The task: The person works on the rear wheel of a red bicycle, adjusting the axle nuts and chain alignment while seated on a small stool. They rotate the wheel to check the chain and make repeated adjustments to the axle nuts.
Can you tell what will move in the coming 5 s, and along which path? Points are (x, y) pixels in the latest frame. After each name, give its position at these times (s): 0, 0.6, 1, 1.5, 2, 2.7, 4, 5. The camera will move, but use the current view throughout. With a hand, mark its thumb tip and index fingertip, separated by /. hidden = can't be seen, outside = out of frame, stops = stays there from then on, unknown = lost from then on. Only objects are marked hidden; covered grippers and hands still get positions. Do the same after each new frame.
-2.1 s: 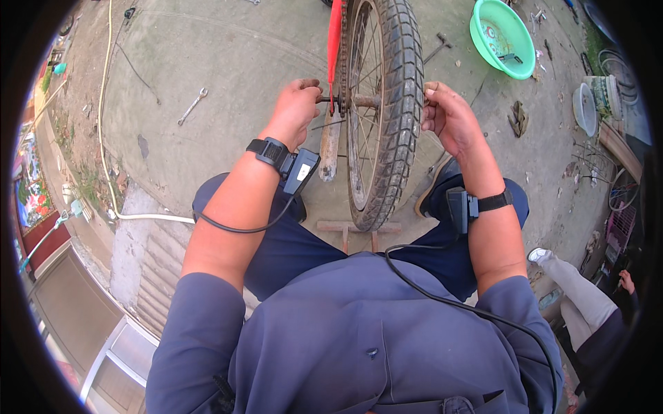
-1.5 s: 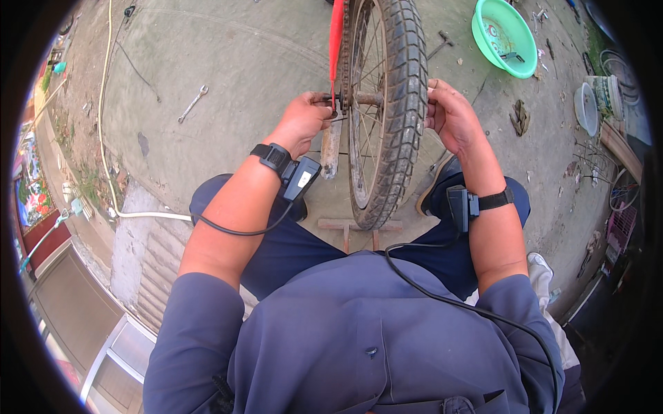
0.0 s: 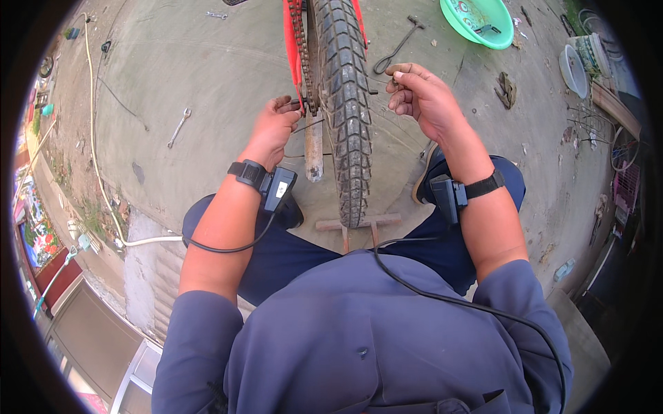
bicycle rear wheel: (344, 101) (322, 94) stops
left hand: (299, 113)/(291, 99) (280, 99)/(271, 88) (278, 95)/(271, 84) (278, 90)/(272, 81) (278, 86)/(274, 77) (282, 76)/(279, 68) (306, 52)/(319, 40) (336, 76)/(332, 35)
right hand: (398, 74)/(387, 72) (394, 72)/(386, 72) (366, 49)/(363, 48) (363, 40)/(360, 44) (364, 39)/(359, 41) (363, 37)/(360, 43) (362, 39)/(359, 47) (361, 41)/(358, 49)

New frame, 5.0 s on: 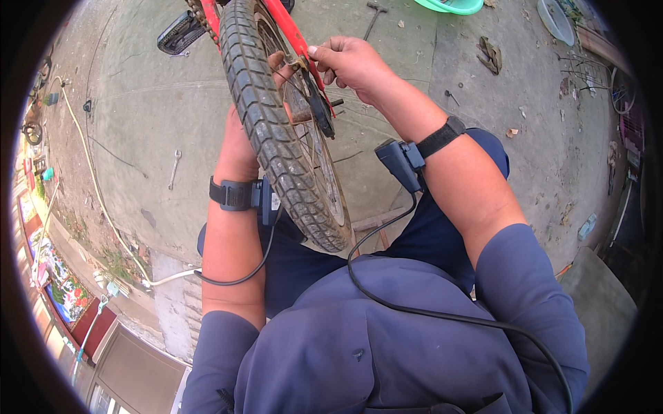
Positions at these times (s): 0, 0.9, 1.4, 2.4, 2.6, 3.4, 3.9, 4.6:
small metal clamp bracket: (296, 65) (296, 65) (296, 65) (295, 63) (295, 64) (295, 63) (310, 63) (360, 59)
small bolt: (310, 55) (311, 55) (312, 54) (313, 55) (315, 55) (317, 54) (322, 52) (346, 46)
left hand: (285, 106)/(275, 59) (284, 93)/(276, 55) (294, 106)/(275, 56) (291, 108)/(288, 64) (284, 99)/(278, 59) (283, 100)/(276, 57) (279, 90)/(280, 57) (256, 87)/(257, 60)
right hand: (308, 54)/(310, 61) (309, 51)/(311, 60) (309, 53)/(310, 59) (314, 56)/(311, 54) (317, 54)/(314, 53) (323, 51)/(317, 51) (325, 53)/(318, 52) (354, 41)/(349, 45)

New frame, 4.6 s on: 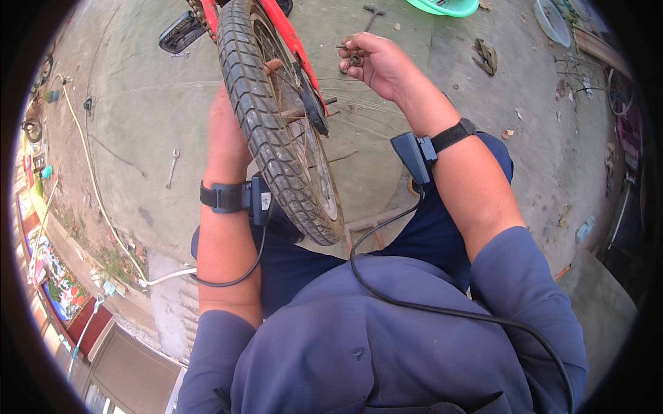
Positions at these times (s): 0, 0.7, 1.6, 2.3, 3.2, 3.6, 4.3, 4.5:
bicycle rear wheel: (278, 116) (279, 122) (288, 120) (303, 119) (296, 126) (279, 136) (283, 133) (278, 139)
small metal clamp bracket: (354, 59) (361, 114) hidden hidden hidden hidden hidden hidden
left hand: (252, 84)/(254, 59) (202, 107)/(226, 93) (265, 140)/(286, 102) (286, 140)/(297, 116) (234, 127)/(251, 117) (254, 114)/(258, 109) (256, 113)/(255, 109) (258, 120)/(254, 113)
right hand: (349, 42)/(343, 45) (366, 119)/(371, 124) (326, 105)/(325, 95) (333, 106)/(332, 92) (328, 117)/(316, 98) (323, 199)/(293, 121) (297, 184)/(296, 133) (289, 184)/(287, 131)

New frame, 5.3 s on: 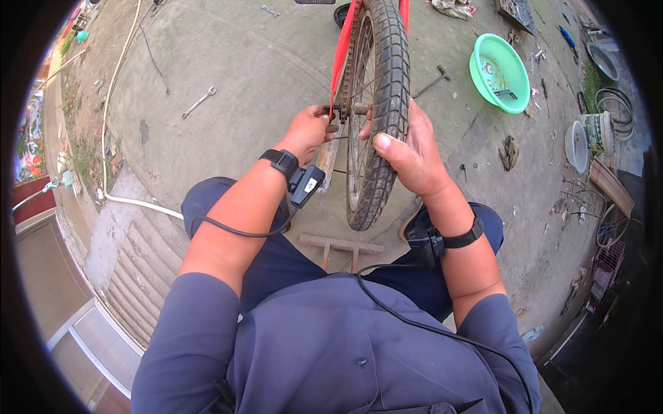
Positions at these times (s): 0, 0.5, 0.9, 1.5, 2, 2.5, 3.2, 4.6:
bicycle rear wheel: (377, 110) (377, 111) (378, 112) (380, 112) (374, 108) (377, 111) (377, 109) (371, 96)
rusty bicycle chain: (350, 50) (350, 50) (350, 50) (350, 50) (350, 50) (350, 50) (350, 50) (347, 8)
left hand: (329, 116)/(332, 110) (329, 120)/(334, 112) (328, 120)/(331, 114) (326, 121)/(334, 117) (326, 114)/(336, 115) (328, 118)/(334, 123) (331, 120)/(334, 124) outside
right hand: (376, 138)/(373, 105) (376, 139)/(373, 105) (374, 140)/(374, 106) (369, 152)/(368, 117) (352, 154)/(366, 120) (361, 152)/(371, 121) (369, 151)/(366, 116) (355, 174)/(373, 134)

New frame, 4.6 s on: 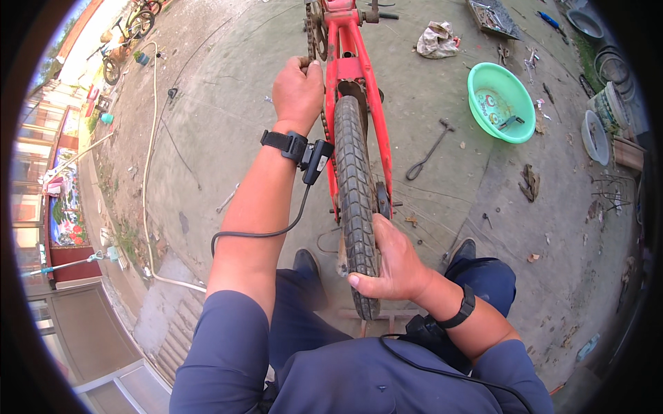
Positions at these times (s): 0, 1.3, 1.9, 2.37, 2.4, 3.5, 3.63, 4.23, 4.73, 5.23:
rusty bicycle chain: (323, 116) (318, 102) (322, 101) (322, 101) (323, 103) (316, 112) (314, 108) (320, 106) stops
black bicycle pedal: hidden hidden (278, 90) (273, 97) (273, 97) (243, 41) (237, 20) hidden hidden hidden
left hand: (317, 62)/(308, 64) (309, 34)/(305, 37) (297, 81)/(288, 75) (324, 157)/(323, 153) (326, 157)/(326, 153) (323, 128)/(323, 128) (319, 113)/(320, 114) (322, 119)/(322, 117) (324, 117)/(322, 117) (305, 88)/(303, 86)

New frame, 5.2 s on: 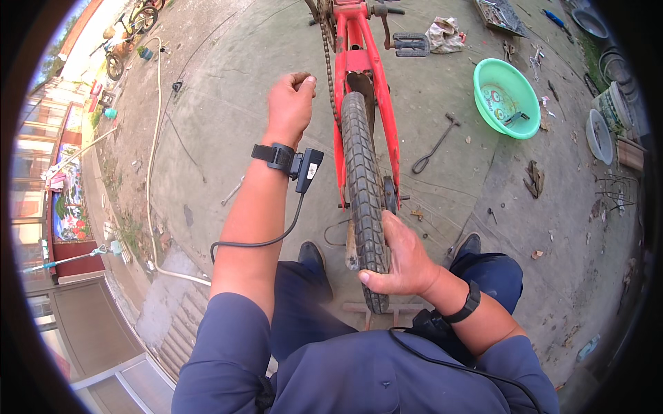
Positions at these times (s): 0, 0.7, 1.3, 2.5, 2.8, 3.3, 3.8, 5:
bicycle rear wheel: (365, 202) (372, 194) (376, 191) (372, 196) (370, 210) (373, 222) stops
rusty bicycle chain: (331, 95) (342, 105) (340, 103) (339, 105) (347, 145) stops
left hand: (313, 79)/(311, 78) (332, 85)/(336, 83) (342, 75)/(344, 74) (342, 131)/(342, 131) (325, 144)/(324, 142) (321, 213)/(323, 204) (337, 203)/(333, 191) (347, 203)/(352, 201)
right hand: (361, 276)/(380, 236) (369, 289)/(370, 237) (371, 297)/(378, 249) (368, 283)/(378, 235) (367, 273)/(374, 219) (374, 265)/(382, 209) (377, 267)/(378, 215) (376, 266)/(382, 215)

